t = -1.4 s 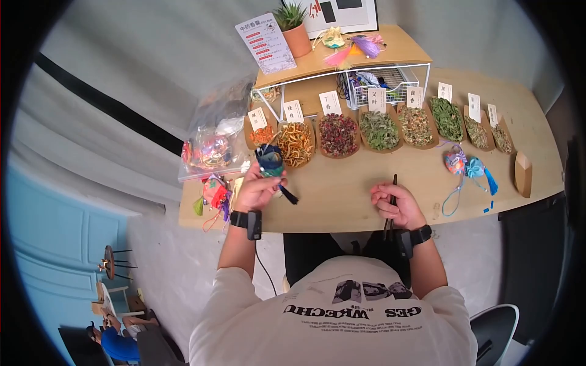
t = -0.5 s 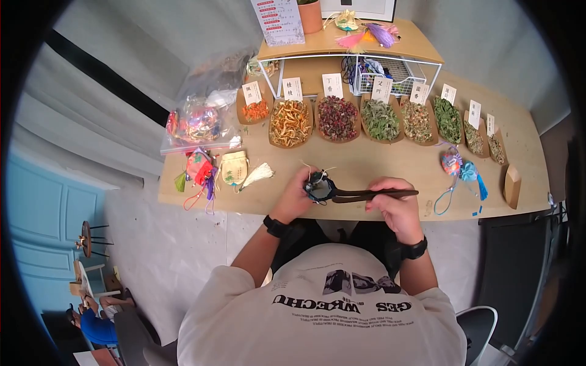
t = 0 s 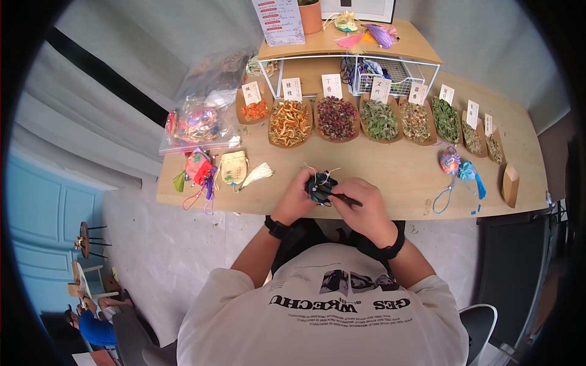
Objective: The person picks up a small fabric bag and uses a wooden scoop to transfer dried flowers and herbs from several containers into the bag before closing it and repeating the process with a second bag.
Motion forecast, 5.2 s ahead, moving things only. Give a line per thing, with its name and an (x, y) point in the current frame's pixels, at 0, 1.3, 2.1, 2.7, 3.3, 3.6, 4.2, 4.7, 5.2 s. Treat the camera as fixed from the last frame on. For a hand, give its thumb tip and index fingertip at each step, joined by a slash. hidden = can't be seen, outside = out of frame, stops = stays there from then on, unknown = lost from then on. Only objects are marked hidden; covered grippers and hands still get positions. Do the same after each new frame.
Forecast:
navy and teal fabric pouch: (320, 187) (290, 182) (303, 183) (266, 171) (225, 162) (228, 161) (227, 163) stops
dark wooden scoop tongs: (343, 198) (316, 171) (327, 165) (362, 164) (373, 176) stops
left hand: (324, 196)/(321, 175) (301, 189)/(289, 164) (300, 197)/(299, 168) (275, 179)/(278, 182) (238, 169)/(220, 159) (255, 173)/(236, 158) stops
right hand: (335, 197)/(337, 193) (304, 176)/(306, 168) (310, 174)/(316, 172) (363, 161)/(369, 160) (375, 172)/(379, 171) (375, 173)/(380, 171) (376, 173)/(379, 173) (377, 168)/(377, 167) (381, 171)/(381, 171)

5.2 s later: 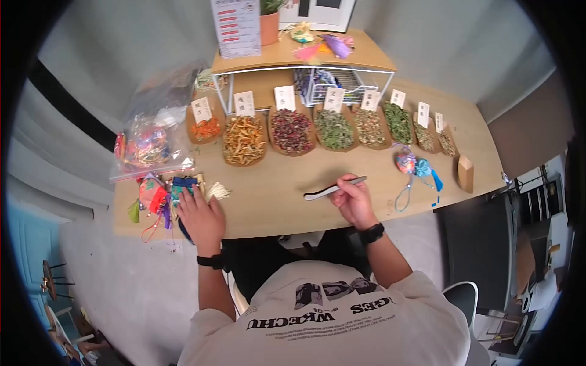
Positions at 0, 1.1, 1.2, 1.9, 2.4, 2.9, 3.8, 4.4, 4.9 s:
purple patterned fabric pouch: (406, 160) (371, 189) (358, 189) (297, 205) (301, 204) stops
dark wooden scoop tongs: (334, 188) (383, 179) (369, 181) (318, 198) (312, 205) (314, 202) (314, 202) (314, 197) (316, 198)
left hand: (211, 199)/(193, 186) (260, 204)/(257, 192) (283, 208)/(281, 196) (298, 209)/(293, 205) (297, 208)/(296, 206) (293, 207)/(288, 211) (294, 208)/(288, 200) (298, 203)/(292, 203) (291, 203)/(288, 196)
right hand: (343, 181)/(343, 180) (372, 189)/(380, 177) (357, 194)/(367, 177) (309, 205)/(309, 204) (311, 209)/(310, 204) (312, 206)/(317, 204) (315, 205)/(321, 201) (318, 202)/(319, 194) (318, 205)/(317, 194)

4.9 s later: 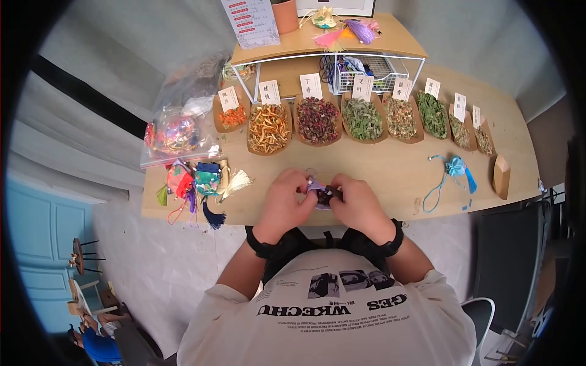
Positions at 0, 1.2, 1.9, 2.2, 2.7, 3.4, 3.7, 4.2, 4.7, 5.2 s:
purple patterned fabric pouch: (320, 193) (321, 198) (308, 174) (304, 172) (287, 145) (306, 104) (316, 119) (315, 120) (317, 114) (326, 104)
dark wooden scoop tongs: (335, 192) (345, 190) (332, 197) (328, 194) (351, 190) (399, 200) (403, 202) stops
left hand: (308, 195)/(305, 188) (318, 219)/(324, 184) (308, 192)/(313, 170) (314, 194)/(314, 165) (306, 167)/(304, 154) (299, 119)/(299, 118) (310, 101)/(303, 113) (321, 99)/(302, 112) (312, 98)/(298, 103) (322, 93)/(312, 94)
right hand: (336, 199)/(336, 188) (344, 193)/(326, 183) (318, 200)/(317, 195) (318, 194)/(318, 188) (338, 194)/(339, 191) (391, 189)/(383, 192) (395, 187)/(387, 191) stops

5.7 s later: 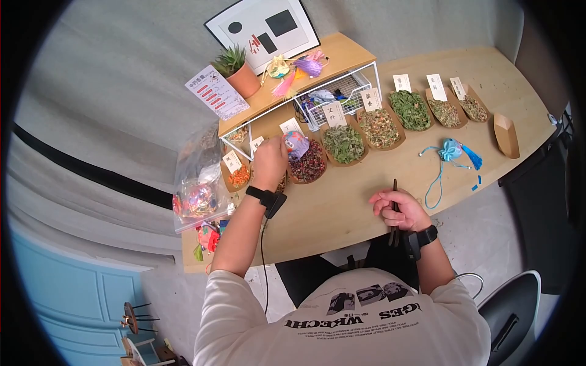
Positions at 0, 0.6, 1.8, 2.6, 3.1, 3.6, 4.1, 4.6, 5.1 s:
purple patterned fabric pouch: (296, 144) (296, 144) (289, 145) (285, 155) (287, 155) (284, 156) (284, 157) (282, 157) (271, 153)
dark wooden scoop tongs: (395, 209) (395, 209) hidden (371, 189) (323, 149) (313, 149) (315, 150) (311, 153) (316, 150)
left hand: (285, 138)/(281, 143) (282, 141)/(279, 147) (277, 146)/(274, 145) (273, 157)/(270, 158) (275, 156)/(275, 159) (267, 156)/(269, 158) (267, 157)/(267, 157) (266, 156)/(267, 156) (255, 159)/(262, 162)

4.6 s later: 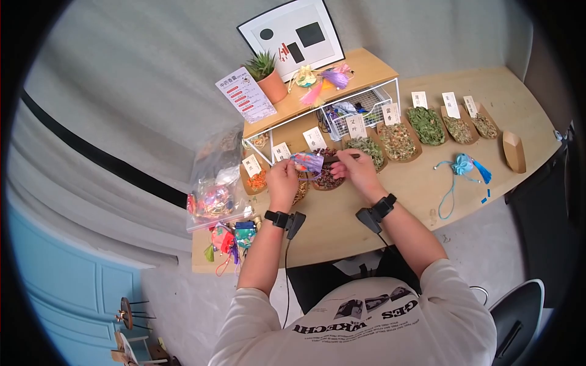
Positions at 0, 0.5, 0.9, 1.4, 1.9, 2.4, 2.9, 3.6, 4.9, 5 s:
purple patterned fabric pouch: (307, 163) (297, 158) (288, 173) (291, 189) (304, 205) (313, 227) (315, 229) (247, 231) (243, 224) (242, 226)
dark wooden scoop tongs: (336, 160) (341, 158) (357, 160) (359, 170) (350, 190) (352, 204) (376, 205) (376, 206) hidden hidden
left hand: (291, 161)/(292, 161) (280, 163)/(287, 166) (275, 174)/(278, 173) (280, 187)/(285, 182) (293, 204)/(298, 199) (298, 220)/(298, 218) (328, 245)/(315, 221) (229, 226)/(235, 225) (270, 236)/(251, 223) (268, 237)/(250, 225)
right hand: (340, 152)/(337, 155) (352, 152)/(347, 154) (363, 158)/(361, 157) (362, 165)/(364, 166) (352, 186)/(354, 185) (350, 202)/(353, 201) (379, 201)/(381, 199) (379, 200)/(380, 199) (461, 168)/(459, 163) (461, 168)/(460, 165)

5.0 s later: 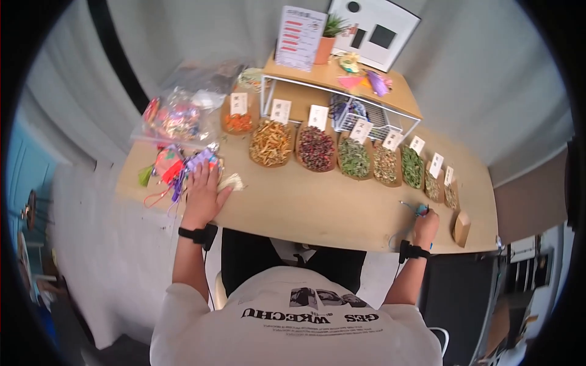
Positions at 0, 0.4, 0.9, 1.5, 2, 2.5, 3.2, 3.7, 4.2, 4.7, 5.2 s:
light blue tasseled pouch: (421, 210) (410, 202) (315, 207) (307, 212) (312, 212) (314, 212) (314, 211) (316, 214) (312, 215) (313, 208) (316, 210)
dark wooden scoop tongs: hidden (431, 206) (343, 216) (327, 208) (325, 214) (327, 215) (326, 210) (329, 209) (326, 212) (329, 214) (336, 208)
left hand: (229, 187)/(213, 165) (227, 185)/(218, 172) (315, 223)/(309, 216) (298, 217)/(292, 216) (306, 219)/(300, 217) (306, 217)/(301, 216) (305, 216)/(298, 215) (310, 219)/(305, 215) (304, 215)/(297, 213) (313, 218)/(306, 197) (291, 215)/(300, 196)
right hand: (425, 217)/(424, 213) (424, 207)/(425, 205) (325, 207)/(327, 206) (316, 213)/(318, 211) (319, 221)/(324, 220) (322, 219)/(325, 217) (325, 216)/(329, 213) (329, 217)/(332, 209) (327, 221)/(331, 214) (321, 215)/(325, 216) (330, 211)/(333, 212)

